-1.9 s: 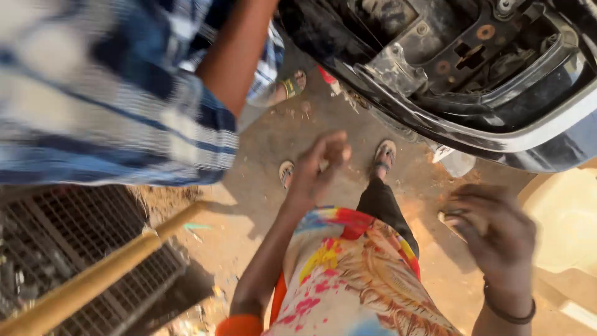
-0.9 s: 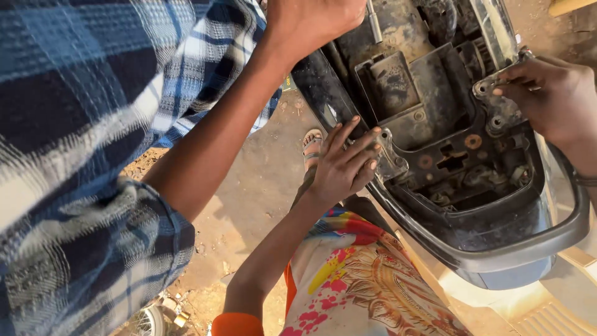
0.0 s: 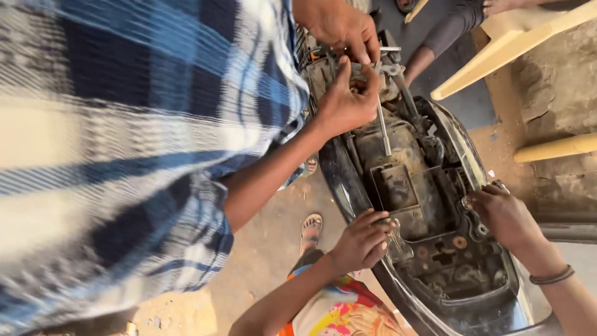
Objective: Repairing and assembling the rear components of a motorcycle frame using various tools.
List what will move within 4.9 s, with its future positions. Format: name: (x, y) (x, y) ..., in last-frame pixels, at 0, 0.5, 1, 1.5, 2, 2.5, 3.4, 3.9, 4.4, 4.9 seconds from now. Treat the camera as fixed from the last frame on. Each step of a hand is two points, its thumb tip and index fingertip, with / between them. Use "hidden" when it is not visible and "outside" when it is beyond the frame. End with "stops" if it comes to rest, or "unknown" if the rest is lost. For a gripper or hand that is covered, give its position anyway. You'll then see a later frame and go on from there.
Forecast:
silver motorcycle grab rail with mounting plates: (522, 332) outside outside outside outside outside outside outside outside (469, 290)
right hand: (474, 204)/(470, 194) (468, 222)/(466, 219) (460, 221)/(461, 219) (471, 219)/(491, 237) (473, 215)/(484, 210) (488, 221)/(480, 206) (421, 203)/(418, 199) (450, 248)/(446, 247) unknown

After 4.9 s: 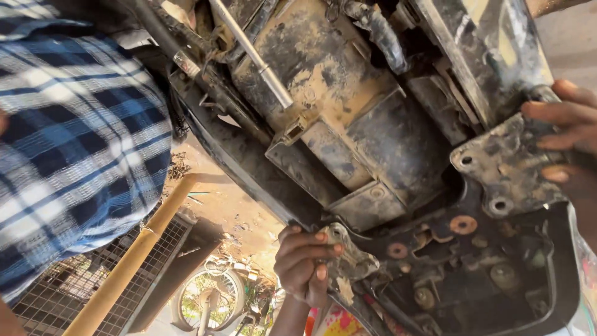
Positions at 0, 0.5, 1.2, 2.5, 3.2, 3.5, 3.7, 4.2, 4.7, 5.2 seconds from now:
silver motorcycle grab rail with mounting plates: (513, 168) (516, 173) outside outside (578, 332) (566, 330) (561, 323) (557, 320) (547, 276) (572, 276)
left hand: (322, 264)/(327, 268) (324, 272)/(320, 278) (320, 268)/(322, 274) (324, 263)/(336, 256) (329, 261)/(340, 256) (326, 253)/(336, 248) (323, 253)/(335, 248) (323, 252)/(336, 247) (40, 3)/outside (292, 210)/(275, 199)
right hand: (542, 161)/(551, 121) (515, 166)/(513, 165) (515, 162)/(492, 140) (443, 155)/(486, 147) (439, 140)/(482, 139) (461, 149)/(452, 132) (436, 140)/(457, 128) (460, 137)/(446, 121) (469, 130)/(457, 110) (480, 134)/(464, 117)

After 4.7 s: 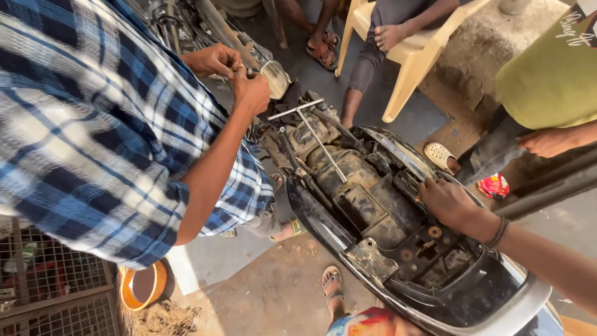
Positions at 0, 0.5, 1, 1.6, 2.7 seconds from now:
silver motorcycle grab rail with mounting plates: (522, 308) (531, 294) (543, 289) (538, 288) (543, 291)
left hand: (267, 118)/(258, 111) (339, 231)/(331, 219) (385, 280)/(381, 276) (384, 270)/(382, 277) (384, 289)/(383, 269)
right hand: (436, 201)/(427, 189) (440, 199)/(431, 190) (434, 202)/(427, 191) (448, 209)/(441, 195) (446, 206)/(433, 200)

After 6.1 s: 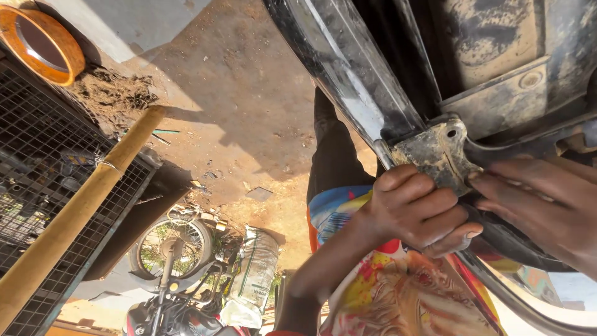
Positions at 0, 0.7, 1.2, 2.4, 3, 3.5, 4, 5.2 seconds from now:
silver motorcycle grab rail with mounting plates: (522, 311) (520, 300) (519, 320) (484, 320) (486, 245) (509, 230) (496, 212) (516, 209)
left hand: (480, 223)/(452, 213) (476, 225)/(449, 209) (481, 222)/(458, 207) (465, 241)/(457, 219) (483, 233)/(472, 206) (504, 193)/(485, 178) (498, 198)/(489, 178) (521, 195)/(511, 174)

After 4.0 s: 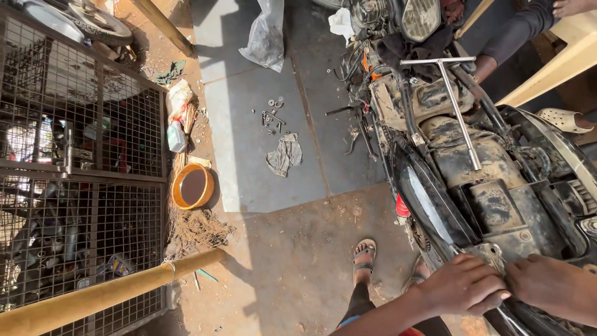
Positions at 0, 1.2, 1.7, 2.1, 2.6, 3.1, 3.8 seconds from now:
silver motorcycle grab rail with mounting plates: (508, 322) (524, 334) outside outside outside outside outside
left hand: (504, 300)/(495, 287) (518, 305)/(508, 294) (443, 51)/(451, 54) unknown
right hand: (533, 291)/(529, 280) (532, 301)/(529, 291) (511, 284)/(507, 271) (489, 280)/(492, 279) (456, 262)/(457, 259) (478, 290)/(482, 287) (488, 292)/(489, 287)

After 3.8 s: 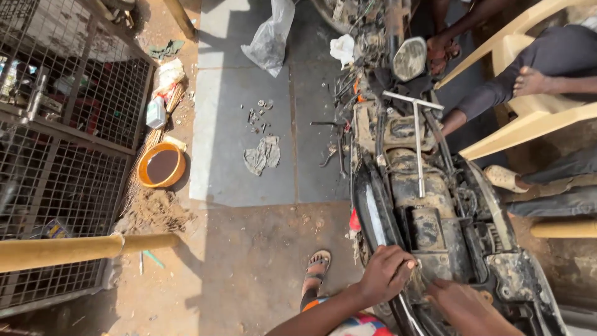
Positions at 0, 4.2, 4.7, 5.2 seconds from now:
silver motorcycle grab rail with mounting plates: (527, 285) outside outside outside
left hand: (410, 267)/(410, 266) (414, 271)/(417, 256) (443, 309)/(444, 303) (359, 140)/(363, 140)

